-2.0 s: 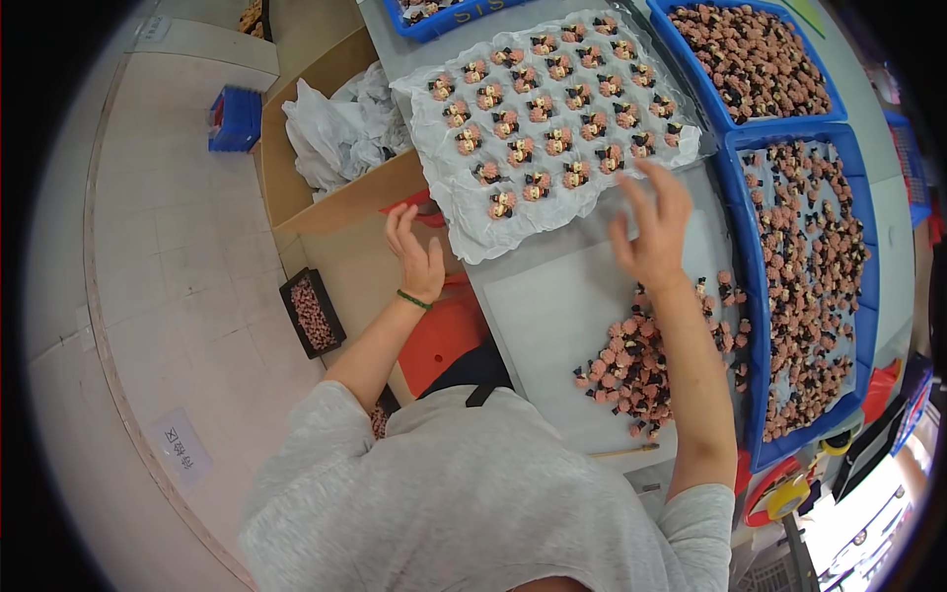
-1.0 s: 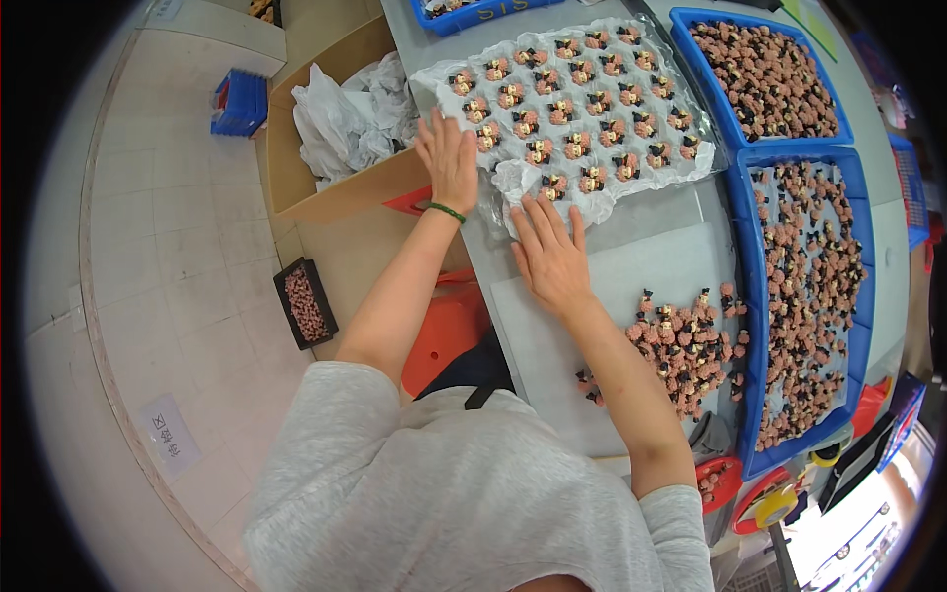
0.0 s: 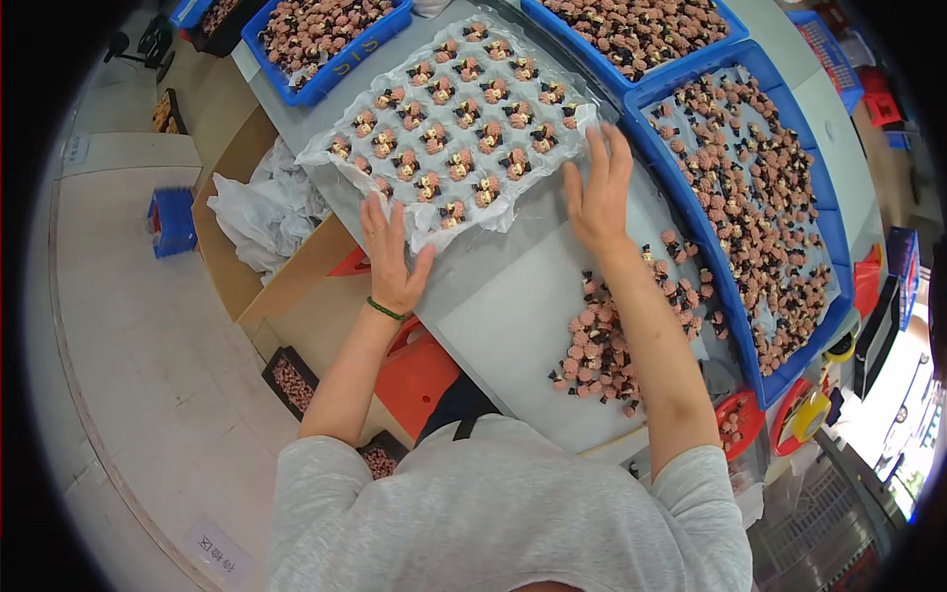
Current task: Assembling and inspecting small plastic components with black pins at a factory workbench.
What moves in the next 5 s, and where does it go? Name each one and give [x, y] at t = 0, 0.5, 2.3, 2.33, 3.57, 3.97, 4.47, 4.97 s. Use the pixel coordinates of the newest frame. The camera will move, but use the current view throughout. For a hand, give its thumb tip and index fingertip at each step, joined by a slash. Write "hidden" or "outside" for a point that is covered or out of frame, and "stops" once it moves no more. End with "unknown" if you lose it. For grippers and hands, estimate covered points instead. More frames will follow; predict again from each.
tissue-lined tray filled with figurines: [451, 126] [451, 139] [703, 541] [701, 539] [698, 531] stops
left hand: [439, 255]/[408, 206] [389, 240]/[364, 212] [754, 474]/[769, 471] [755, 470]/[769, 468] [754, 480]/[771, 471] [743, 505]/[760, 512] [576, 478]/[580, 483] [567, 500]/[569, 501]
right hand: [571, 166]/[582, 132] [515, 108]/[544, 93] [650, 575]/[646, 580] [651, 573]/[647, 578] [652, 569]/[643, 567] [567, 525]/[565, 523] [536, 419]/[530, 420] [536, 415]/[534, 420]

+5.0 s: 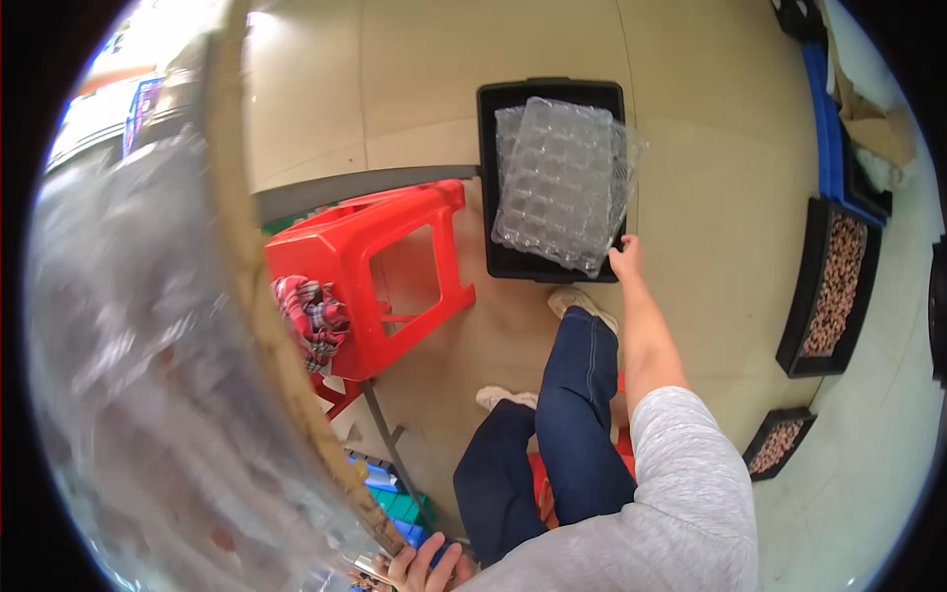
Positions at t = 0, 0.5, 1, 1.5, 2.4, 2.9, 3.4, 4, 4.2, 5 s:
clear plastic blister tray: [565, 182] [564, 187] [599, 207] [642, 433] hidden outside outside outside outside outside
clear plastic blister tray: [568, 186] [575, 184] [606, 169] [664, 263] [791, 206] [620, 213] [538, 192] [538, 192] [538, 192] hidden
left hand: [465, 560]/[465, 556] [457, 560]/[449, 547] [465, 548]/[461, 545] [615, 502]/[616, 492] unknown
right hand: [614, 249]/[627, 237] [608, 250]/[615, 238] [642, 280]/[660, 251] [692, 404]/[702, 377] [790, 317]/[793, 313] [586, 298]/[600, 288] [506, 337]/[518, 313] [463, 283]/[460, 231] [276, 550]/[226, 529] outside

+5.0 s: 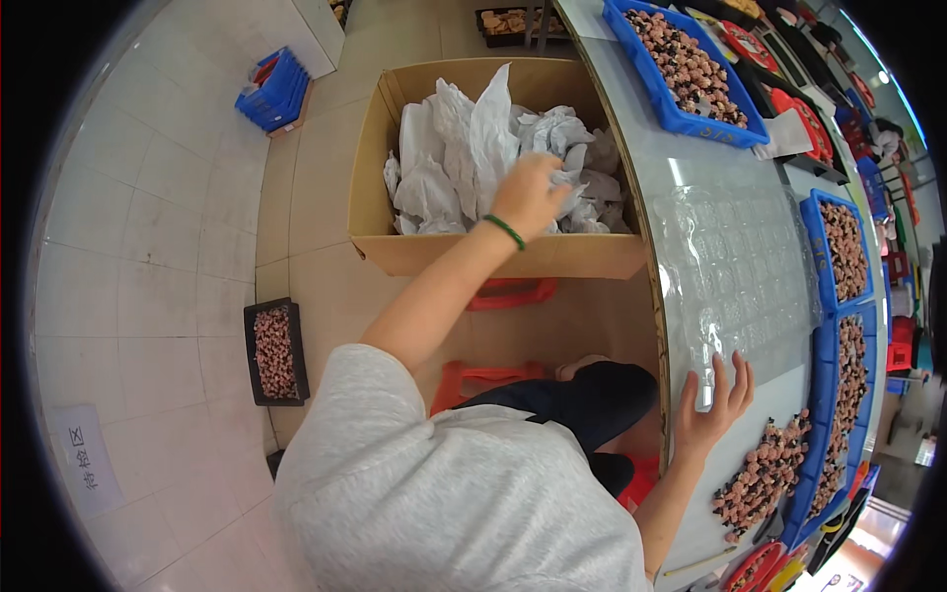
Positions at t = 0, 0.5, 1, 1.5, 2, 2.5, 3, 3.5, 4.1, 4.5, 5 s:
white tissue paper sheet: [491, 133] [456, 48] [576, 86] [750, 143] [807, 255] [801, 312] [783, 340] [774, 300] [772, 288] [773, 267] [794, 292]
left hand: [564, 186]/[552, 151] [452, 14]/[438, 26] [596, 16]/[581, 18] [681, 136]/[667, 135] [761, 163]/[770, 183] [782, 249]/[785, 244] [782, 246]/[794, 238] [717, 179]/[706, 169] [789, 175]/[776, 175] [797, 176]/[776, 157] [782, 155]/[775, 149]
right hand: [703, 377]/[717, 357] [696, 369]/[700, 359] [653, 236]/[680, 202] [760, 170]/[737, 158] [817, 321]/[805, 302] [835, 341]/[829, 337] [836, 294]/[846, 294] [815, 272]/[821, 275] [787, 345]/[799, 327] [790, 326]/[820, 306] [751, 371]/[759, 363]

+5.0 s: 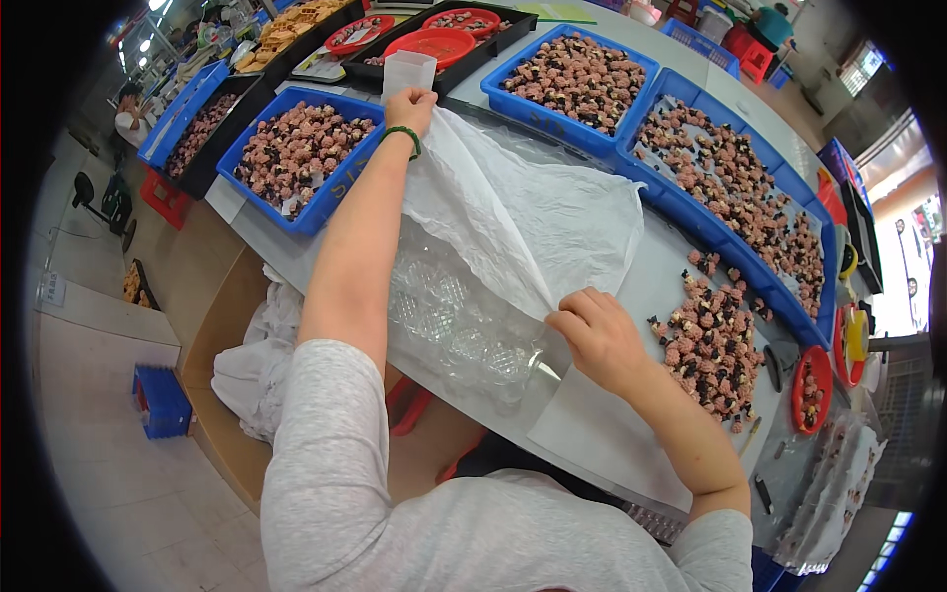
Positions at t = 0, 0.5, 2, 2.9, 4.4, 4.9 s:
white tissue paper sheet: [525, 215] [533, 215] [522, 196] stops
white tissue paper sheet: hidden hidden [273, 312] [358, 281] [393, 388] [438, 350]
left hand: [432, 96]/[426, 98] [463, 167]/[447, 134] [299, 316]/[290, 323] [318, 275]/[319, 258] [347, 241]/[356, 243] [335, 207]/[339, 218]
right hand: [558, 334]/[553, 323] [528, 207]/[534, 167] [331, 297]/[351, 247] [556, 221]/[550, 206] [494, 369]/[494, 323] [573, 338]/[575, 308]

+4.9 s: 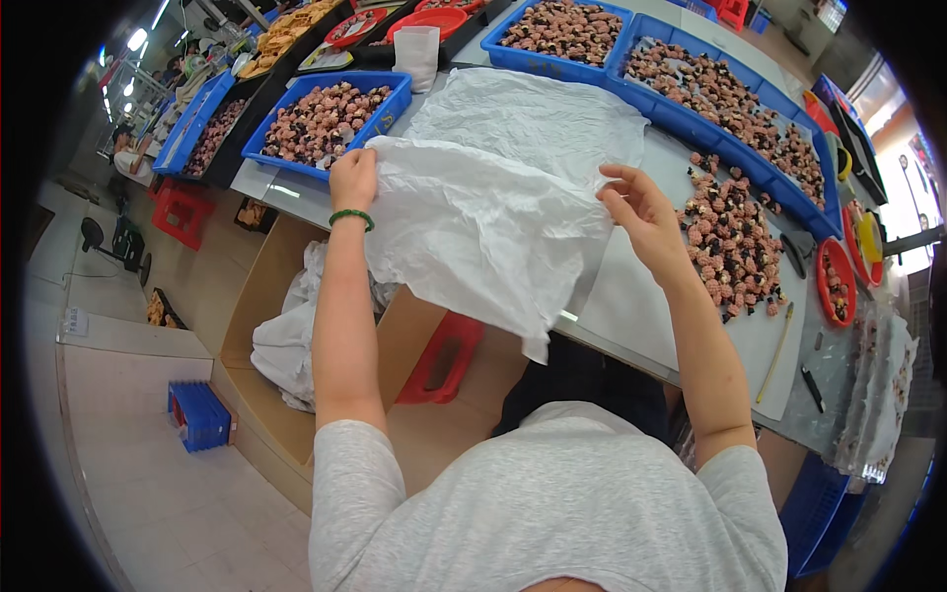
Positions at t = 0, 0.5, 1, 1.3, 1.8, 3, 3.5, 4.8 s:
white tissue paper sheet: [536, 121] [536, 121] [536, 121] [536, 121] [536, 121] [527, 125] [553, 132] [553, 132]
white tissue paper sheet: [481, 229] [484, 217] [491, 214] [481, 216] [493, 203] [493, 231] stops
left hand: [368, 151]/[371, 164] [361, 144]/[358, 155] [380, 141]/[374, 153] [364, 129]/[359, 141] [502, 163]/[475, 129] [430, 66]/[421, 69] [493, 112]/[471, 98] [712, 254]/[711, 262]
right hand: [599, 216]/[594, 191] [643, 195]/[638, 176] [554, 276]/[602, 239] [596, 283]/[627, 236] [600, 260]/[637, 216] [519, 235]/[524, 183] [519, 239]/[525, 183] [729, 280]/[737, 267]

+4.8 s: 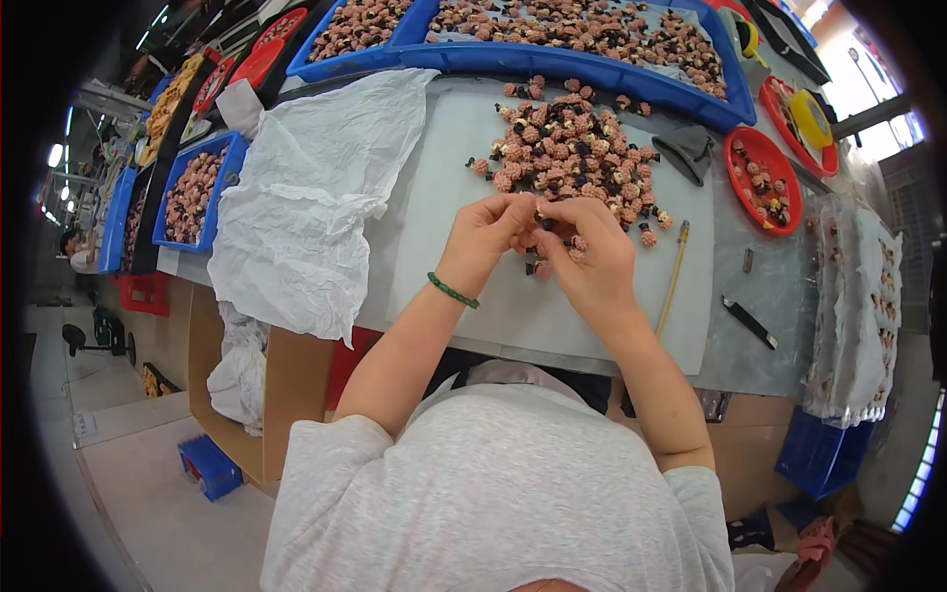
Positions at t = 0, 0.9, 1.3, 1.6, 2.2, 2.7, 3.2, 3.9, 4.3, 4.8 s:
small pink and black figurine: [536, 219] [486, 263] [538, 256] [532, 262] [513, 250] [418, 265] [290, 103] hidden hidden [275, 135]
small pink and black figurine: hidden hidden hidden hidden hidden hidden hidden [554, 251] [523, 239] [532, 280]
left hand: [520, 198]/[535, 206] [479, 237]/[498, 231] [523, 251]/[541, 257] [525, 252]/[537, 244] [512, 260]/[522, 234] [419, 273]/[420, 221] [286, 108]/[284, 101] [307, 120]/[282, 115] [333, 108]/[324, 67] [535, 260]/[546, 240]
right hand: [548, 224]/[551, 205] [541, 271]/[547, 259] [551, 266]/[552, 257] [543, 277]/[552, 257] [534, 278]/[539, 260] [473, 262]/[470, 238] [345, 196]/[341, 166] [361, 246]/[350, 211] [511, 261]/[510, 240] [546, 259]/[544, 242]

